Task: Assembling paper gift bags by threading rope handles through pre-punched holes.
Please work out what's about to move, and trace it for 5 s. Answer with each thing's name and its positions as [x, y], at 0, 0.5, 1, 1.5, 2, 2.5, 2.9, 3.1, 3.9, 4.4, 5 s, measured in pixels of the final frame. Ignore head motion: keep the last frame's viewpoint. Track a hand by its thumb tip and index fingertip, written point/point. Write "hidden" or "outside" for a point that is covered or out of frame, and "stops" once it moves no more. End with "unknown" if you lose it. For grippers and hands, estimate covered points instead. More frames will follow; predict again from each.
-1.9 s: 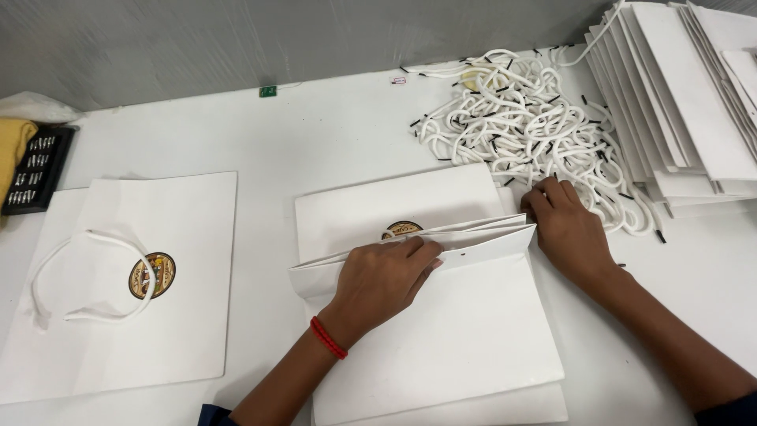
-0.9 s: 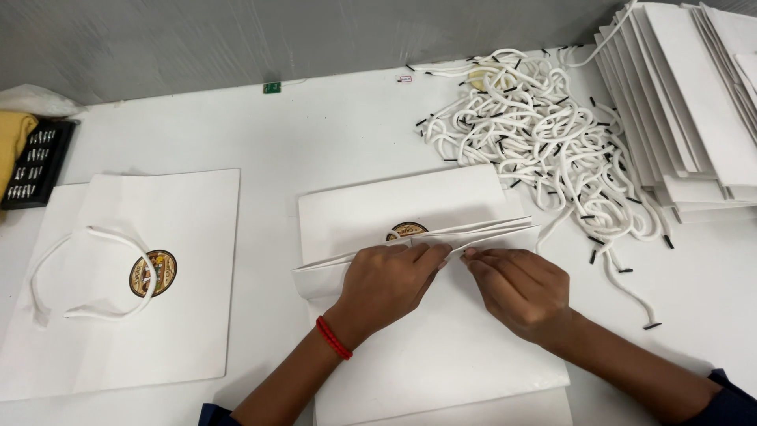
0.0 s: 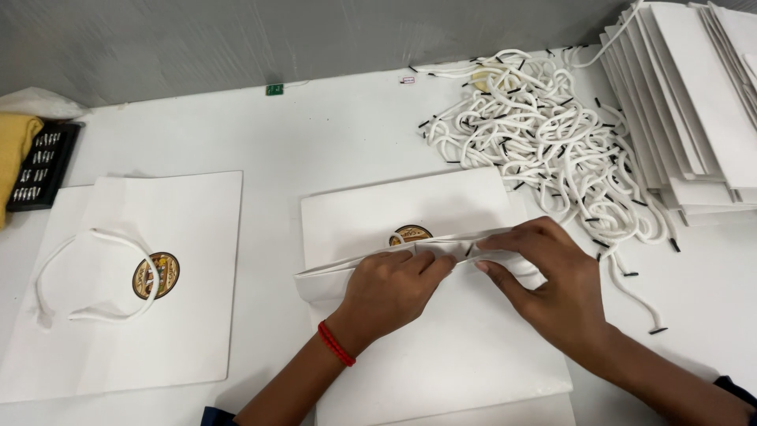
white paper gift bag with round logo: [429, 293] [430, 296] [423, 266] [415, 266] [418, 263] [417, 275] [434, 279] [432, 278] [437, 286] stops
white rope handle with black tips: [554, 230] [528, 264] [523, 353] [540, 331] [428, 379] [431, 384] [428, 335] [421, 331] [430, 344] [431, 347] [435, 341]
left hand: [433, 268]/[443, 262] [439, 269]/[436, 266] [486, 348]/[486, 317] [450, 363]/[456, 340] [356, 302]/[365, 281] [360, 274]/[363, 266] [381, 267]/[385, 262] [380, 270]/[386, 262] [395, 286]/[389, 282] [390, 286]/[386, 281] [386, 284]/[381, 259]
right hand: [481, 269]/[484, 251] [461, 311]/[471, 309] [513, 357]/[516, 339] [672, 313]/[655, 299] [423, 355]/[425, 342] [422, 351]/[424, 343] [412, 287]/[409, 282] [400, 279]/[400, 277] [407, 279]/[398, 273] [409, 282]/[405, 275] [395, 350]/[380, 336]

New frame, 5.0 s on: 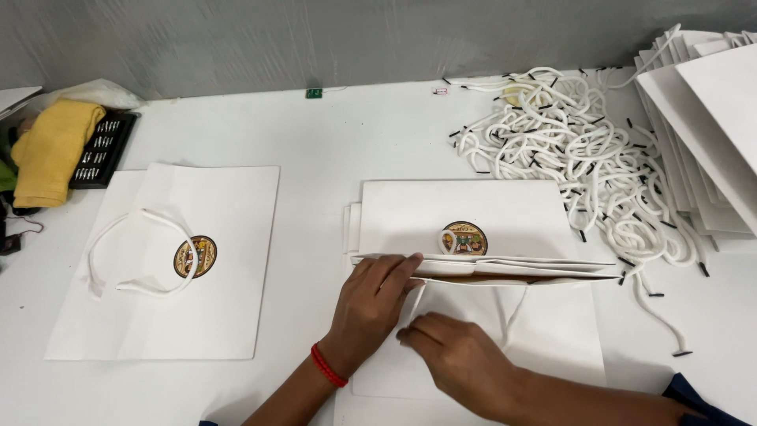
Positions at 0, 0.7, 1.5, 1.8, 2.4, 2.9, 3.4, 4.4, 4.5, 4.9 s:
white paper gift bag with round logo: [471, 286] [470, 283] [424, 308] [177, 279] [149, 232] stops
white paper gift bag with round logo: [432, 413] [432, 413] [432, 413] [432, 413] [432, 413] [432, 413] [489, 312] [492, 296] stops
white rope handle with black tips: [461, 343] [450, 400] [486, 389] [301, 304] [259, 216] stops
white rope handle with black tips: hidden hidden hidden hidden hidden [596, 218] [564, 227] [568, 213] stops
left hand: [418, 282]/[416, 258] [401, 326]/[391, 295] [321, 367]/[293, 332] [149, 361]/[100, 354] [334, 326]/[276, 282] [487, 299]/[482, 246] [478, 282]/[474, 256] [476, 279]/[475, 265] stops
right hand: [421, 348]/[407, 333] [550, 309]/[556, 287] [551, 297]/[541, 272] [482, 333]/[466, 307] [586, 270]/[579, 256] [592, 250]/[586, 241] [534, 313]/[523, 299] [509, 280]/[517, 275] [508, 279]/[516, 274] [498, 273]/[499, 258]

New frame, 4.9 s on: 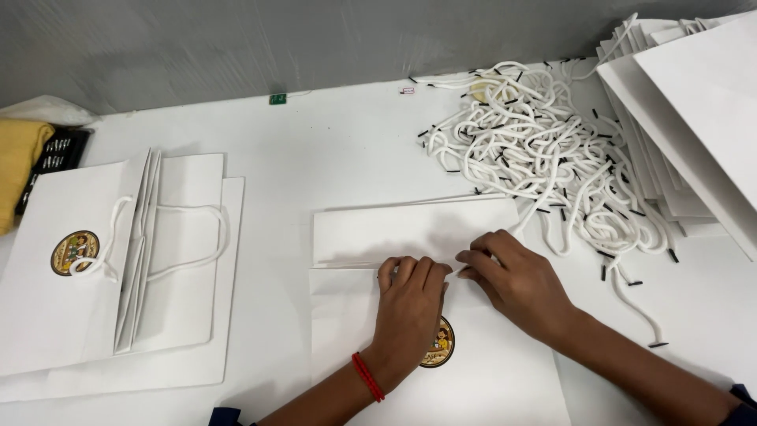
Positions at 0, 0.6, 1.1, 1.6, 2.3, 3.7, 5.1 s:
white rope handle with black tips: [533, 211] [533, 207] [533, 203] [532, 205] [529, 203] [560, 249] [478, 337]
left hand: [445, 281]/[446, 270] [444, 285]/[447, 277] [445, 280]/[444, 267] [444, 281]/[444, 268] [448, 285]/[448, 274] [474, 290]/[472, 284] [479, 378]/[477, 367]
right hand: [467, 275]/[466, 260] [462, 287]/[464, 270] [474, 278]/[464, 265] [472, 262]/[469, 259] [477, 257]/[472, 245] [613, 243]/[613, 238] [484, 340]/[453, 315]

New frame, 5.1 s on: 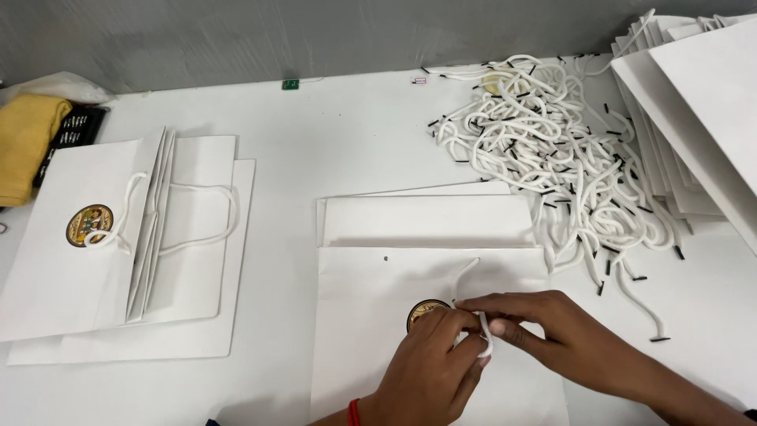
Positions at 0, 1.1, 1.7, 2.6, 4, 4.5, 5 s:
white paper gift bag with round logo: [433, 315] [430, 310] [430, 309] [429, 309] [433, 316] [423, 323] [402, 245]
white rope handle with black tips: [483, 325] [430, 330] [429, 335] [428, 340] [460, 299] [414, 372] [355, 233]
left hand: [482, 365]/[480, 355] [380, 270]/[372, 251] [381, 271]/[373, 255] [380, 270]/[376, 259] [375, 271]/[376, 268] [382, 285]/[388, 284] [455, 342]/[457, 332]
right hand: [488, 328]/[459, 304] [407, 266]/[385, 258] [403, 276]/[389, 265] [400, 267]/[388, 253] [393, 348]/[407, 342] [438, 311]/[432, 276] [462, 275]/[448, 225]

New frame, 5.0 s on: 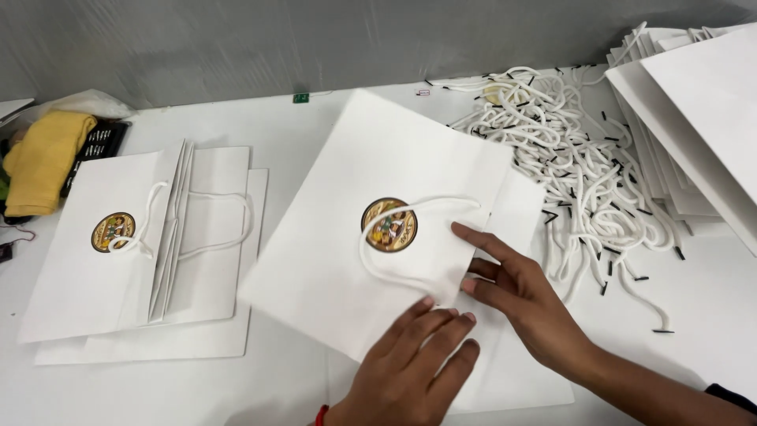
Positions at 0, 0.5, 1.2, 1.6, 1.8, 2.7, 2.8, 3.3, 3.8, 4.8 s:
white paper gift bag with round logo: [408, 254] [431, 296] [432, 297] [430, 296] [429, 296] [431, 294] [430, 293] [424, 298] [423, 296] [429, 295]
white rope handle with black tips: [363, 243] [410, 243] [419, 231] [419, 231] [419, 231] [419, 231] [419, 231] [410, 220] stops
white rope handle with black tips: hidden hidden [555, 260] [522, 296] [514, 292] [514, 283] [514, 283] [606, 338] [558, 357] [587, 303]
left hand: [461, 350]/[462, 340] [425, 310]/[446, 267] [429, 307]/[437, 304] [422, 303]/[444, 294] [418, 296]/[445, 291] [450, 328]/[451, 292] [433, 313]/[443, 296] [461, 265]/[441, 261] [460, 265]/[446, 258] [461, 264]/[449, 264]
right hand: [467, 284]/[453, 235] [494, 365]/[461, 304] [568, 253]/[562, 239] [538, 326]/[520, 317] [521, 331]/[497, 316] [518, 325]/[490, 306] [513, 327]/[488, 305] [694, 334]/[685, 320] [558, 327]/[535, 296] [490, 284]/[484, 271]

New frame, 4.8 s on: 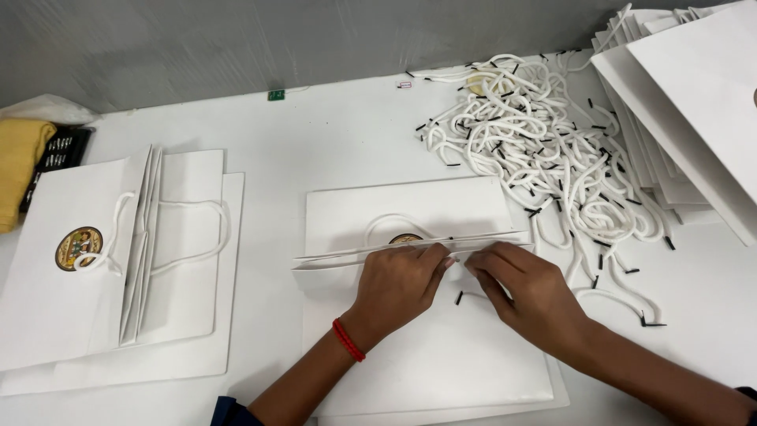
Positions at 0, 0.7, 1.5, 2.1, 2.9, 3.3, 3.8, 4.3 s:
white rope handle with black tips: [395, 217] [394, 218] [395, 215] [396, 217] [406, 229] stops
white rope handle with black tips: [580, 295] [575, 293] [582, 294] [549, 288] [538, 363] [538, 351] [423, 370] [434, 344]
left hand: [451, 261]/[439, 262] [451, 261]/[438, 263] [442, 276]/[441, 270] [444, 276]/[440, 275] [463, 347]/[469, 312] [456, 388]/[445, 404] [358, 346]/[367, 320] [357, 342]/[363, 315]
right hand: [481, 280]/[475, 267] [479, 281]/[470, 268] [464, 275]/[465, 262] [479, 273]/[486, 259] [523, 376]/[522, 354] [642, 318]/[644, 308] [448, 373]/[430, 361] [428, 378]/[419, 364]

